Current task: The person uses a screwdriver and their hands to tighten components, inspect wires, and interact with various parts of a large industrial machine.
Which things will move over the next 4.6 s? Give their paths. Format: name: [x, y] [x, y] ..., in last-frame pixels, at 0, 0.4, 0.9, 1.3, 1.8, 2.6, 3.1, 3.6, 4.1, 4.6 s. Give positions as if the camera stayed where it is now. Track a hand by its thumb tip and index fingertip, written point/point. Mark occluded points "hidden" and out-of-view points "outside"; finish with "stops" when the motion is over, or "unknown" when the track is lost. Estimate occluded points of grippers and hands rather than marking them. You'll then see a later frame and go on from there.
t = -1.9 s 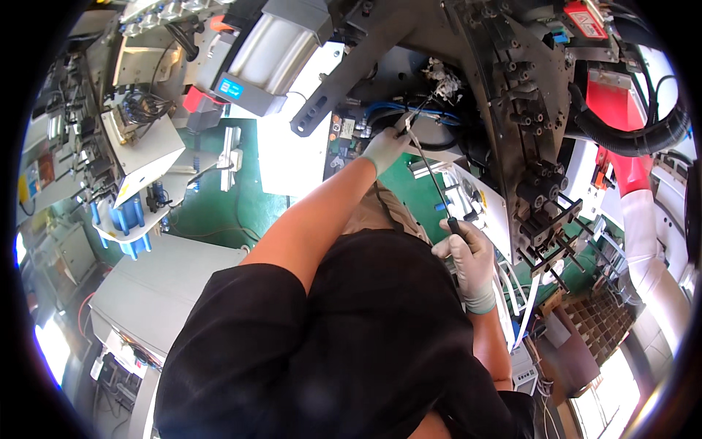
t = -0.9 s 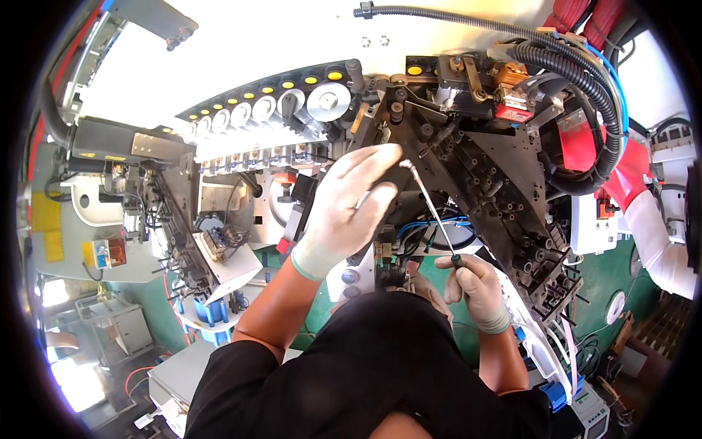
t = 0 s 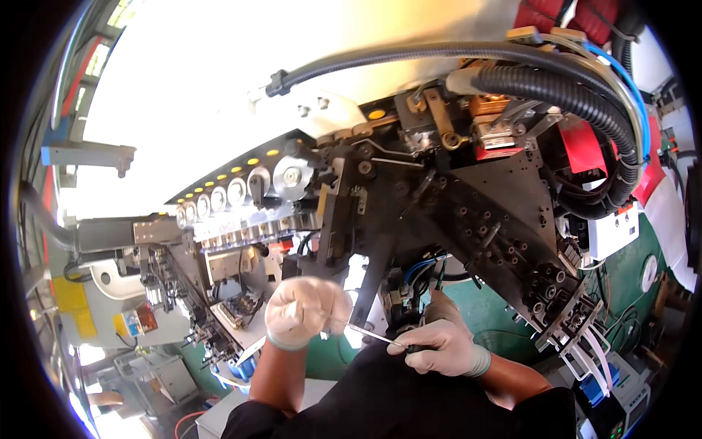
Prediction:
long screwdriver with dark green handle: [382, 338] [520, 238] [434, 265] [497, 298] [524, 295] [382, 178] [390, 168] [390, 167] [402, 166] [391, 180]
left hand: [293, 311]/[310, 323] [276, 248]/[326, 225] [385, 352]/[407, 277] [384, 322]/[386, 295] [369, 297]/[367, 276] [367, 302]/[354, 274] [371, 309]/[359, 280] [370, 311]/[360, 282] [370, 310]/[359, 281] [368, 301]/[356, 273]
right hand: [406, 360]/[389, 349] [484, 294]/[477, 286] [406, 304]/[404, 304] [458, 329]/[457, 333] [508, 331]/[515, 302] [406, 212]/[392, 179] [417, 201]/[399, 169] [414, 200]/[400, 167] [425, 201]/[411, 169] [411, 215]/[403, 184]

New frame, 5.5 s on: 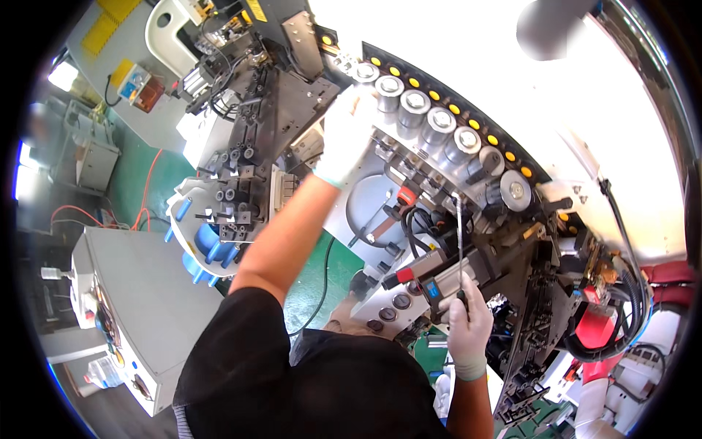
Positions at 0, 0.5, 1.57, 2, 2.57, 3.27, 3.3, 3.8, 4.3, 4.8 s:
long screwdriver with dark green handle: [461, 258] [422, 227] [437, 235] [438, 236] [437, 236] [434, 234] [434, 234] [433, 237] [432, 237] [438, 216]
left hand: [373, 101]/[381, 97] [350, 66]/[355, 53] [359, 63]/[354, 65] [358, 61]/[347, 64] [355, 59]/[349, 57] [354, 60]/[354, 54] stops
right hand: [458, 302]/[461, 273] [425, 265]/[429, 240] [430, 270]/[436, 249] [430, 271]/[437, 249] [431, 272]/[436, 249] [427, 269]/[434, 249] [427, 270]/[434, 250] [428, 271]/[433, 251] [427, 272]/[433, 250] [433, 249]/[437, 223]

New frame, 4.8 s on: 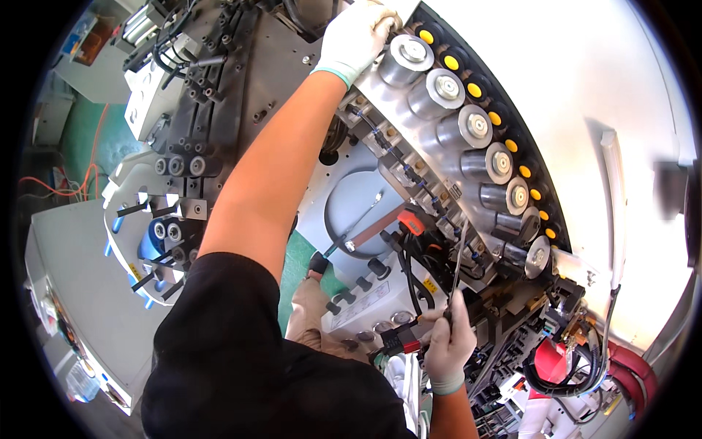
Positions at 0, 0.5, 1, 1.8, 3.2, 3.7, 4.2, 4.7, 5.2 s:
long screwdriver with dark green handle: [456, 280] [445, 75] [440, 67] [434, 65] [432, 61] [429, 56] [459, 171] [461, 313] [449, 276]
left hand: [390, 21]/[391, 14] [393, 24]/[392, 19] [391, 23]/[391, 22] [387, 22]/[386, 22] [392, 29]/[385, 15] [393, 29]/[385, 14] [397, 22]/[394, 17] [381, 20]/[381, 16] [368, 18]/[366, 14]
right hand: [444, 319]/[453, 288] [462, 101]/[452, 79] [457, 90]/[447, 74] [449, 85]/[442, 71] [450, 86]/[441, 67] [439, 77]/[433, 60] [464, 214]/[466, 178] [452, 346]/[463, 326] [445, 311]/[460, 289]

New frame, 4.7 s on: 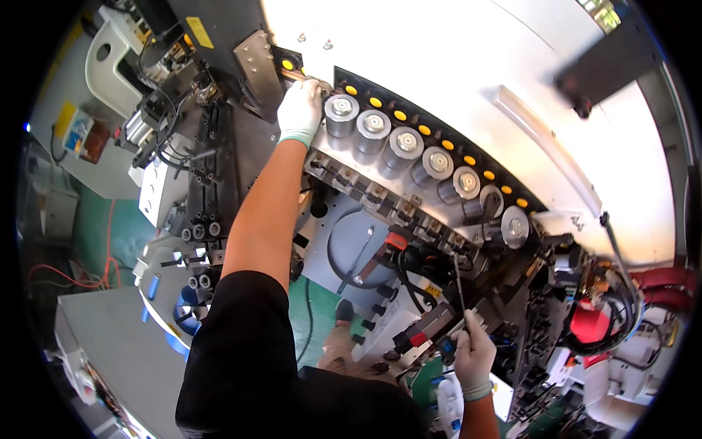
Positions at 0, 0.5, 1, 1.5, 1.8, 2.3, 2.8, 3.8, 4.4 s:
long screwdriver with dark green handle: [462, 302] [434, 271] [435, 273] [435, 272] [434, 268] [463, 301] [462, 329] hidden hidden
left hand: [319, 88]/[318, 84] [309, 90]/[308, 87] [310, 85]/[310, 83] [320, 90]/[319, 86] [306, 84]/[304, 82] [304, 187]/[310, 179] [414, 326]/[435, 305] [434, 313]/[443, 292] [432, 312]/[439, 295]
right hand: [464, 335]/[467, 313] [442, 303]/[446, 278] [442, 303]/[447, 278] [442, 303]/[449, 278] [439, 299]/[448, 276] [456, 327]/[471, 308] [452, 335]/[454, 326] [500, 437]/[497, 427] [520, 417]/[515, 413]

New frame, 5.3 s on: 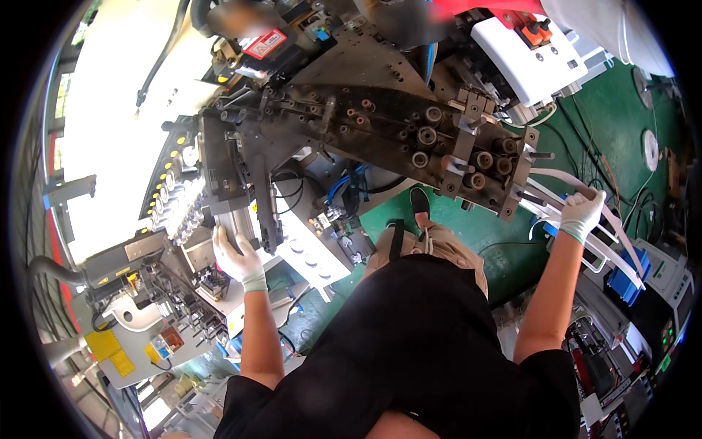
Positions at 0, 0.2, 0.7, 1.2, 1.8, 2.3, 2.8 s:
long pale pink strip: [601, 205] [588, 204] [580, 218] [596, 227] [595, 234] [604, 232] [593, 202]
left hand: [234, 237]/[220, 228] [236, 235]/[222, 227] [236, 234]/[219, 228] [415, 193]/[425, 195] [446, 184]/[451, 191] [340, 249]/[343, 238] [238, 229]/[237, 227]
right hand: [602, 190]/[589, 187] [586, 183]/[569, 182] [561, 173]/[539, 167] [576, 182]/[569, 185] [581, 186]/[569, 183] [572, 161]/[554, 150] [567, 166]/[562, 170]

